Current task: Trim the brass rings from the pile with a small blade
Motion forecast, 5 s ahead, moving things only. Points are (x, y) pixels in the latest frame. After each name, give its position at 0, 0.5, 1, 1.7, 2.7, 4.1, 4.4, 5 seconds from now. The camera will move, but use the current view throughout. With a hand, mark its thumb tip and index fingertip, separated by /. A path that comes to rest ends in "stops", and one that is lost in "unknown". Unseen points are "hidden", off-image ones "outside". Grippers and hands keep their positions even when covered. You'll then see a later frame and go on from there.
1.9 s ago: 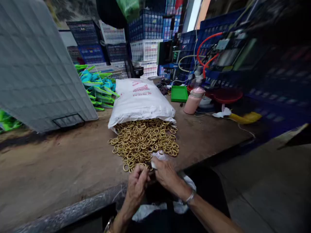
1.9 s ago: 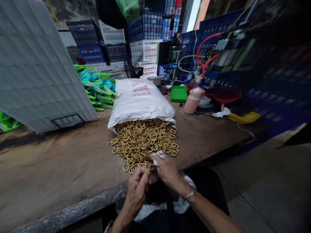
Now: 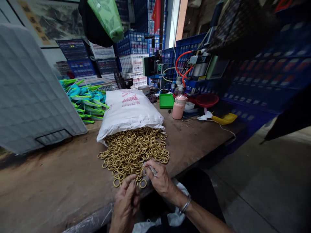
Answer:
small blade with white-wrapped handle: (153, 171) (149, 172) (147, 170) (147, 173) (148, 169) (147, 180) (143, 183) (143, 161)
brass ring: (144, 172) (142, 177) (141, 178) (138, 180) hidden hidden hidden hidden
brass ring: hidden hidden hidden hidden (144, 175) (138, 181) (136, 184) hidden
left hand: (134, 182)/(134, 177) (142, 179)/(143, 176) (139, 177)/(141, 184) (138, 180)/(139, 188) (134, 184)/(135, 186) (135, 181)/(136, 187) (136, 181)/(135, 188) (133, 183)/(139, 191)
right hand: (147, 169)/(144, 170) (141, 171)/(144, 177) (142, 170)/(143, 176) (153, 177)/(148, 172) (149, 174)/(148, 174) (144, 180)/(144, 185) (149, 188)/(142, 186) (147, 164)/(142, 161)

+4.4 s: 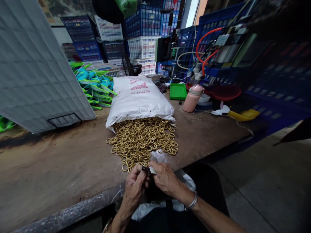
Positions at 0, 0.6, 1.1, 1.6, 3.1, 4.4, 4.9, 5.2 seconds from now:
small blade with white-wrapped handle: (151, 170) (152, 151) (152, 144) (158, 147) (151, 152) (158, 147) (152, 152) (152, 151)
bunch of brass rings: hidden (141, 188) (135, 182) (140, 173) hidden (136, 175) (132, 172) (134, 172)
brass ring: hidden hidden hidden (152, 148) (144, 156) hidden hidden hidden
left hand: (146, 169)/(144, 174) (144, 170)/(149, 178) (136, 167)/(139, 172) (142, 160)/(143, 163) (144, 154)/(144, 159) (138, 159)/(141, 165) (132, 158)/(136, 162) (135, 158)/(137, 163)
right hand: (158, 176)/(150, 173) (155, 153)/(150, 150) (149, 145)/(148, 147) (152, 147)/(154, 150) (144, 152)/(150, 159) (159, 149)/(156, 151) (151, 154)/(149, 152) (151, 152)/(150, 154)

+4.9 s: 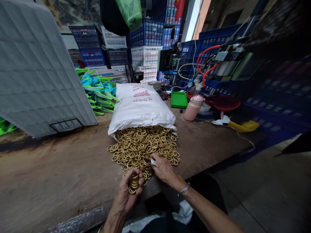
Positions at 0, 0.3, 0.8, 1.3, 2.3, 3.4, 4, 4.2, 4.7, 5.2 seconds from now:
small blade with white-wrapped handle: (153, 162) (153, 161) (160, 155) (157, 152) (153, 158) (148, 165) (154, 157) (151, 160) stops
bunch of brass rings: (134, 184) (136, 184) (139, 181) hidden hidden hidden (141, 182) (139, 180) (139, 180) hidden
brass ring: hidden hidden hidden (148, 159) (145, 163) (143, 166) hidden hidden hidden hidden
brass ring: hidden hidden hidden hidden hidden hidden (151, 162) (144, 165) stops
left hand: (134, 169)/(138, 172) (137, 168)/(139, 174) (142, 165)/(142, 172) (144, 163)/(145, 156) (145, 164)/(147, 168) (142, 164)/(142, 169) (142, 165)/(142, 170) (141, 164)/(142, 169) (139, 163)/(140, 170) (141, 166)/(142, 169)
right hand: (153, 164)/(150, 161) (153, 162)/(152, 163) (155, 154)/(159, 159) (151, 161)/(153, 161) (145, 158)/(150, 164) (155, 170)/(148, 168) (152, 159)/(153, 164) (144, 161)/(147, 170) (146, 159)/(150, 165) (144, 159)/(147, 166)

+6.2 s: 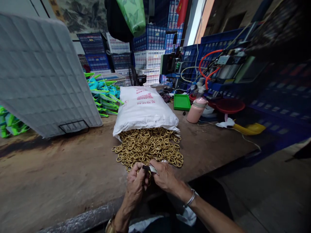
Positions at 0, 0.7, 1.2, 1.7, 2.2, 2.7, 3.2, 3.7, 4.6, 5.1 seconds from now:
small blade with white-wrapped handle: (151, 169) (160, 162) (155, 164) (164, 160) (164, 165) (165, 170) (161, 172) (164, 169) (162, 166) (154, 159)
brass ring: hidden hidden hidden (155, 160) (155, 167) (156, 175) (154, 172) (156, 175) (159, 181) (153, 184)
left hand: (144, 166)/(145, 170) (165, 209)/(161, 216) (162, 201)/(162, 204) unknown
right hand: (157, 172)/(151, 171) (160, 163)/(158, 165) (154, 165)/(153, 167) (157, 160)/(156, 164) unknown

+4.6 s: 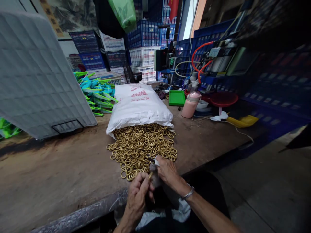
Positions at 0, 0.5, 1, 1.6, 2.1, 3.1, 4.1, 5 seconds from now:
small blade with white-wrapped handle: (155, 161) (148, 155) (154, 156) (151, 160) (152, 160) (147, 170) (154, 162) (156, 165)
brass ring: (150, 175) (145, 179) hidden hidden hidden hidden hidden hidden
brass ring: hidden hidden (150, 159) (144, 165) (145, 166) (142, 171) (137, 188) hidden
left hand: (148, 174)/(149, 181) (143, 176)/(146, 174) (142, 166)/(143, 164) (145, 165)/(146, 171) (143, 166)/(144, 173) (140, 169)/(140, 174) (138, 172)/(140, 178) (148, 171)/(148, 176)
right hand: (160, 167)/(155, 165) (152, 158)/(150, 155) (152, 156)/(150, 156) (145, 160)/(146, 165) (146, 162)/(146, 168) (154, 176)/(147, 172) (159, 166)/(155, 162) (149, 167)/(151, 172)

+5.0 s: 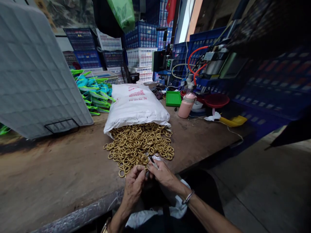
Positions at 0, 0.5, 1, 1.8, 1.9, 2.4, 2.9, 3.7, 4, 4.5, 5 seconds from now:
small blade with white-wrapped handle: (154, 163) (154, 163) (148, 171) (146, 157) (147, 156) (149, 163) (148, 158) (146, 166) (145, 167) (149, 157) (150, 156)
brass ring: (147, 171) (145, 170) (141, 172) (133, 189) (132, 188) hidden hidden hidden hidden hidden hidden
brass ring: hidden hidden hidden hidden hidden (142, 163) (141, 164) (140, 166) (139, 167) (131, 180) (131, 176)
left hand: (147, 169)/(147, 174) (143, 170)/(144, 177) (141, 169)/(141, 176) (134, 171)/(138, 171) (133, 171)/(136, 172) (139, 162)/(139, 163) (142, 163)/(143, 168) (137, 162)/(138, 168) (138, 164)/(138, 171) (133, 164)/(136, 170) (132, 163)/(134, 166)
right hand: (147, 165)/(149, 170) (148, 163)/(149, 169) (154, 177)/(147, 175) (148, 159)/(146, 158) (149, 158)/(147, 158) (147, 163)/(145, 166) (143, 158)/(145, 166) (149, 169)/(144, 169) (151, 172)/(143, 169) (150, 159)/(146, 158) (146, 155)/(146, 159)

